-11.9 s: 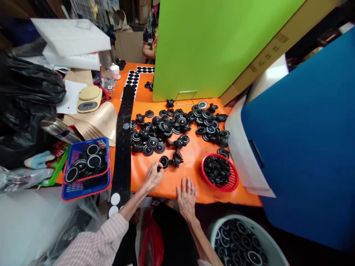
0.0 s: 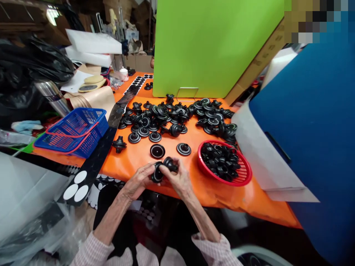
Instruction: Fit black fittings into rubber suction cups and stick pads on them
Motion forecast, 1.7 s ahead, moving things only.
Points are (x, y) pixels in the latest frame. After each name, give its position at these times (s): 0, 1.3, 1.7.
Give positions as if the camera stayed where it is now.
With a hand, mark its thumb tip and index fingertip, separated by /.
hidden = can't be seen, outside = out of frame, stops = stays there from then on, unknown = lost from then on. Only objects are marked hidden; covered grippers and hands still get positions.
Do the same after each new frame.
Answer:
black rubber suction cup: (158, 173) (149, 164) (141, 154)
black rubber suction cup: (171, 165) (171, 152) (171, 152)
left hand: (154, 165)/(163, 163) (157, 169)/(151, 161) (162, 152)/(159, 144)
right hand: (160, 166)/(168, 161) (177, 176)/(174, 171) (179, 176)/(175, 171)

